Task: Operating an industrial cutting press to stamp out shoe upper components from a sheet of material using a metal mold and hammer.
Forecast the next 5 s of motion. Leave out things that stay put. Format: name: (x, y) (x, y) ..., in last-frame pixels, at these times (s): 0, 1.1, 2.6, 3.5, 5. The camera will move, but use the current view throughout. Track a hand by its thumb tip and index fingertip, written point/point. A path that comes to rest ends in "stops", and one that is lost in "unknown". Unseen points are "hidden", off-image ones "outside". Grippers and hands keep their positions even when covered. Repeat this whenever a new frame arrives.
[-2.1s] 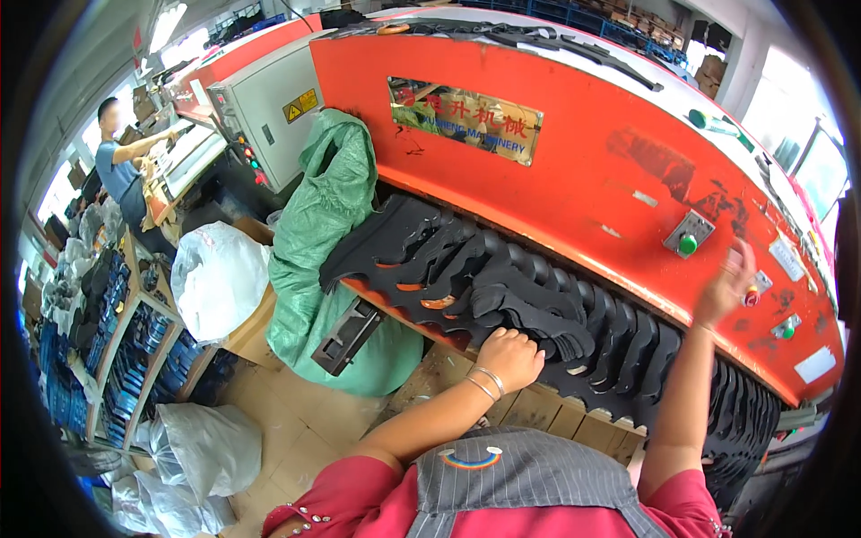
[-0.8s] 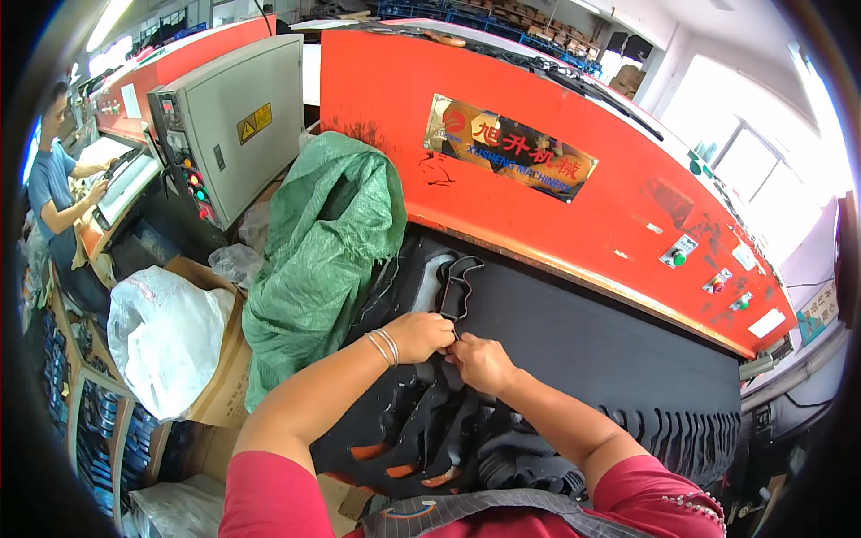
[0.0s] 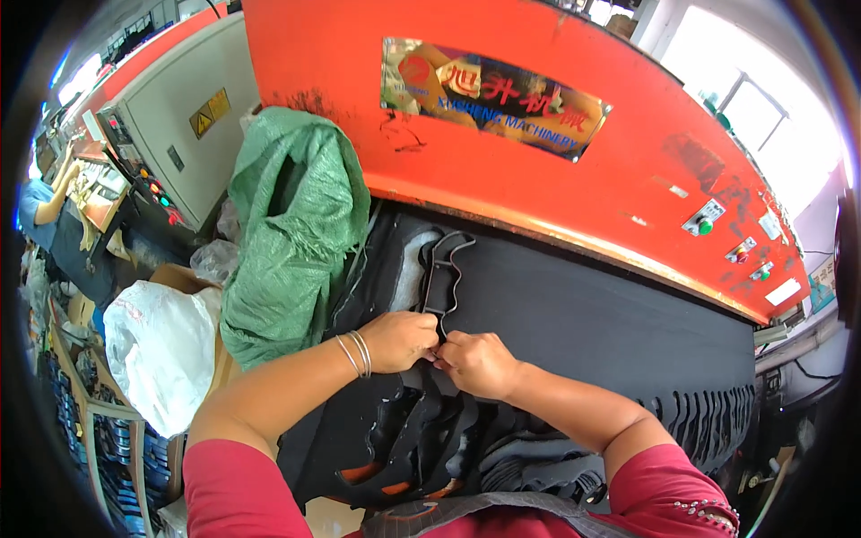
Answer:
curved metal cutting die: (443, 280) (441, 281) (471, 435) (688, 400) (672, 424)
pile of black cut pieces: (538, 468) (538, 468) (538, 468) (538, 468) (535, 448)
stack of black cut pieces: hidden hidden hidden (528, 484) (408, 527)
left hand: (430, 354)/(429, 350) (423, 352)/(421, 349) (477, 469)/(467, 408) (517, 468)/(536, 433) (390, 505)/(391, 489)
right hand: (444, 362)/(446, 357) (443, 367)/(439, 358) (470, 493)/(485, 440) (657, 419)/(668, 406) (537, 461)/(535, 401)

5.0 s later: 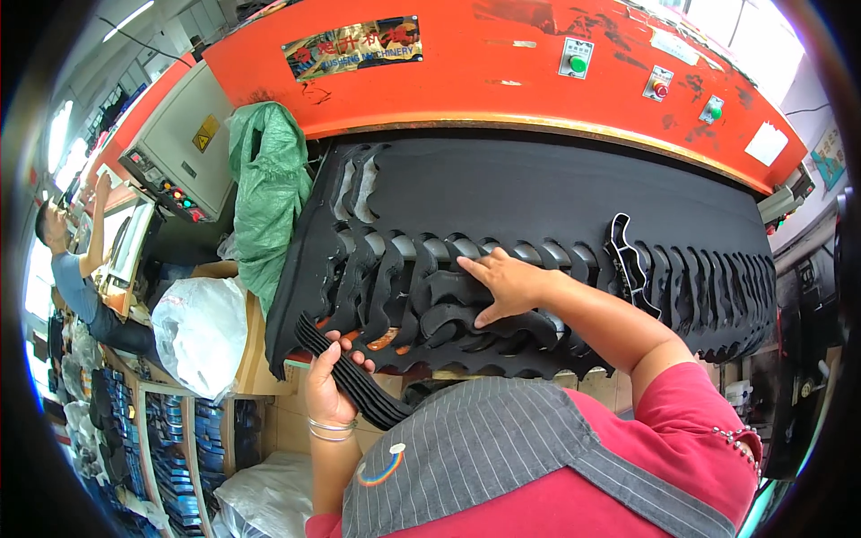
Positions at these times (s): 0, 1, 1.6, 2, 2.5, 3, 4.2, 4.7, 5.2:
curved metal cutting die: (628, 266) (628, 266) (628, 266) (628, 266) (628, 266) (628, 266) (429, 196) (395, 178) (396, 181)
pile of black cut pieces: (478, 307) (472, 306) (465, 325) (458, 326) (463, 241) (418, 302) stops
stack of black cut pieces: (352, 377) (354, 372) (362, 371) (371, 352) (330, 328) (387, 280) hidden hidden hidden
left hand: (331, 346)/(334, 334) (341, 348)/(343, 337) (360, 353)/(352, 335) (380, 339)/(366, 318) (340, 306)/(324, 285) (441, 295)/(379, 253) (391, 239)/(387, 221) (395, 244)/(392, 226) (395, 246)/(391, 223)
right hand: (483, 321)/(466, 259) (482, 298)/(464, 266) (492, 336)/(482, 298) (465, 336)/(467, 291) (452, 239)/(472, 198) (481, 306)/(495, 254) (426, 210)/(446, 175) (416, 243)/(414, 188) (412, 246)/(408, 200)

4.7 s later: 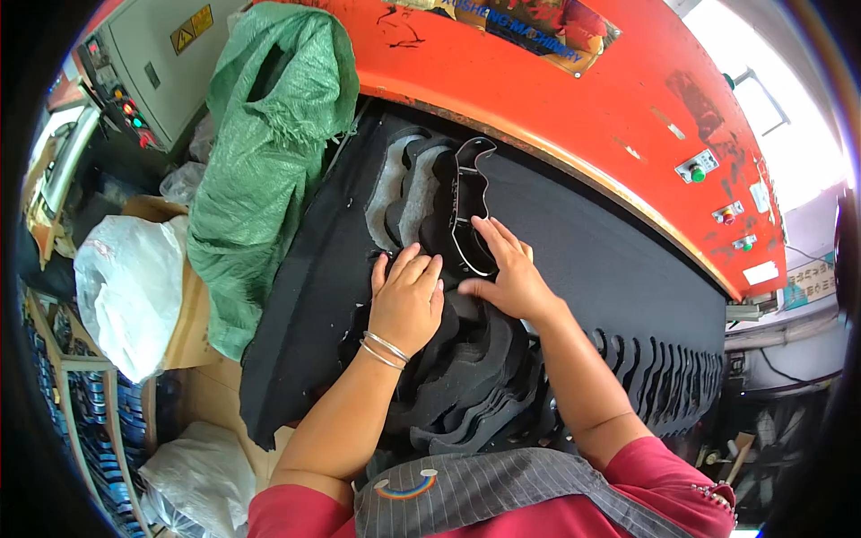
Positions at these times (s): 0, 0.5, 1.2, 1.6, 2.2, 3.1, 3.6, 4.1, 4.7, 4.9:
curved metal cutting die: (470, 204) (468, 208) (485, 160) (485, 160) hidden hidden (463, 188) (459, 209) (479, 187) (471, 201)
large black material sheet: (558, 269) (558, 269) (545, 275) (571, 271) (571, 271) (557, 266) (549, 285) stops
left hand: (438, 286)/(439, 260) (441, 292)/(442, 260) (436, 215)/(435, 184) (631, 241)/(629, 228) (632, 229)/(619, 228) (576, 316)/(556, 302) (531, 373)/(535, 361) (443, 290)/(443, 279) (464, 230)/(462, 223) (458, 233)/(447, 215)
right hand: (464, 292)/(480, 220) (457, 295)/(471, 235) (531, 236)/(549, 162) (731, 245)/(737, 235) unknown

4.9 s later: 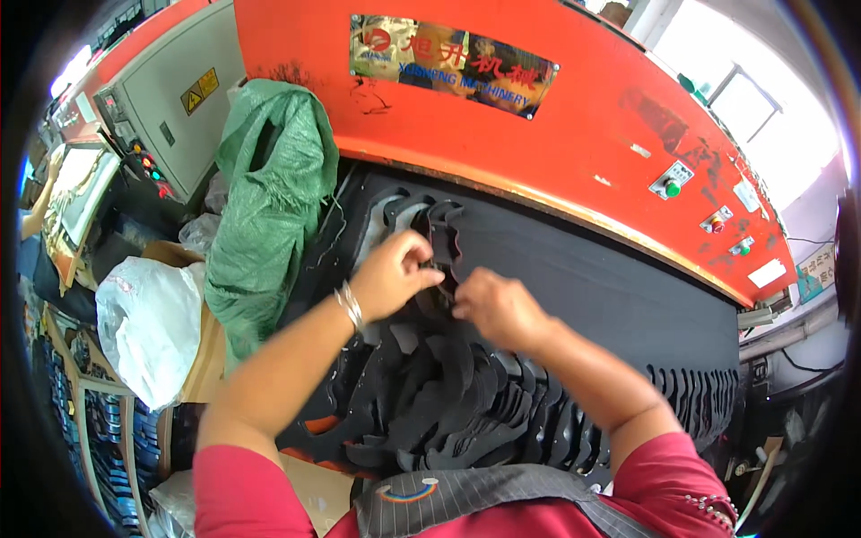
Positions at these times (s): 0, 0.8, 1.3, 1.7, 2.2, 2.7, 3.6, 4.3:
curved metal cutting die: (441, 249) (599, 428) (615, 415) (547, 325) (461, 258) (475, 269) (459, 235) (459, 235)
stack of black cut pieces: hidden hidden (526, 395) (430, 382) (437, 408) (456, 401) (456, 401) hidden
left hand: (432, 278)/(422, 263) (577, 482)/(598, 428) (520, 420)/(525, 386) (449, 417)/(411, 372) (466, 385)/(446, 349) (455, 351)/(451, 318) (462, 226)/(460, 194) (666, 226)/(655, 227)
right hand: (462, 309)/(464, 304) (550, 468)/(555, 425) (607, 429)/(618, 405) (566, 328)/(570, 311) (468, 261)/(488, 229) (471, 345)/(478, 295) (536, 290)/(549, 225) (759, 240)/(763, 248)

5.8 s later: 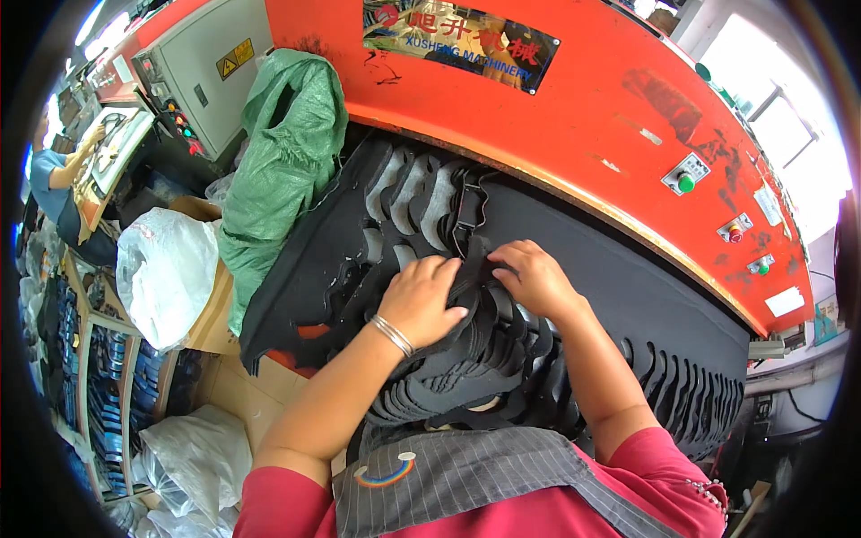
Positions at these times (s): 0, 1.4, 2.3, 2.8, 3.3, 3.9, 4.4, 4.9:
curved metal cutting die: (468, 213) (469, 221) (534, 306) (502, 288) (497, 339) (504, 210) (502, 240) (488, 236)
large black material sheet: (545, 323) (545, 323) (545, 323) (545, 323) (545, 323) (545, 323) (545, 323) (563, 307)
stack of black cut pieces: hidden hidden hidden hidden (367, 358) (347, 329) stops
left hand: (464, 300)/(454, 261) (467, 250)/(473, 221) (456, 243)/(466, 246) (440, 291)/(447, 274) (501, 396)/(480, 339) (424, 290)/(424, 251) (470, 307)/(476, 276) (469, 300)/(476, 268)
right hand: (497, 274)/(496, 258) (485, 258)/(489, 254) (557, 376)/(565, 373) (500, 363)/(530, 307) (476, 431)/(486, 384) (490, 250)/(503, 239) (494, 307)/(509, 266) (494, 293)/(504, 251)

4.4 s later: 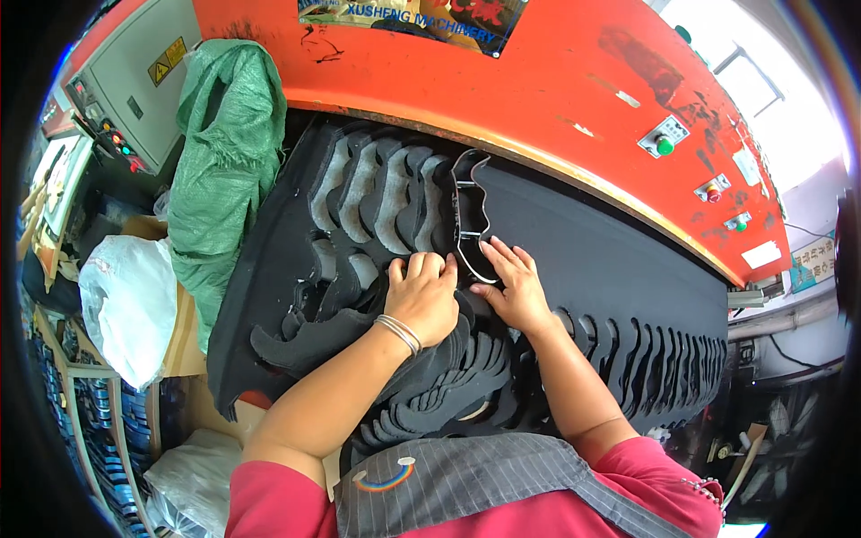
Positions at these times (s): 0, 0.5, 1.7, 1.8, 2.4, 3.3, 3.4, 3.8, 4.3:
curved metal cutting die: (471, 215) (464, 205) hidden hidden hidden (465, 211) (457, 215) (457, 216) (510, 202)
large black material sheet: (552, 285) (554, 261) (615, 243) (615, 243) (580, 233) (582, 323) stops
left hand: (448, 295)/(450, 259) (446, 287)/(449, 251) (643, 171)/(623, 178) (607, 204)/(590, 209) (542, 270)/(514, 260) (452, 302)/(445, 285) (439, 288)/(434, 264) (439, 290)/(431, 258) (437, 284)/(429, 249)
right hand: (473, 291)/(485, 245) (471, 276)/(477, 229) (756, 204)/(764, 210) (753, 203)/(762, 209) (561, 262)/(564, 260) (478, 289)/(481, 282) (471, 291)/(476, 285) (459, 282)/(464, 275) (537, 223)/(537, 219)

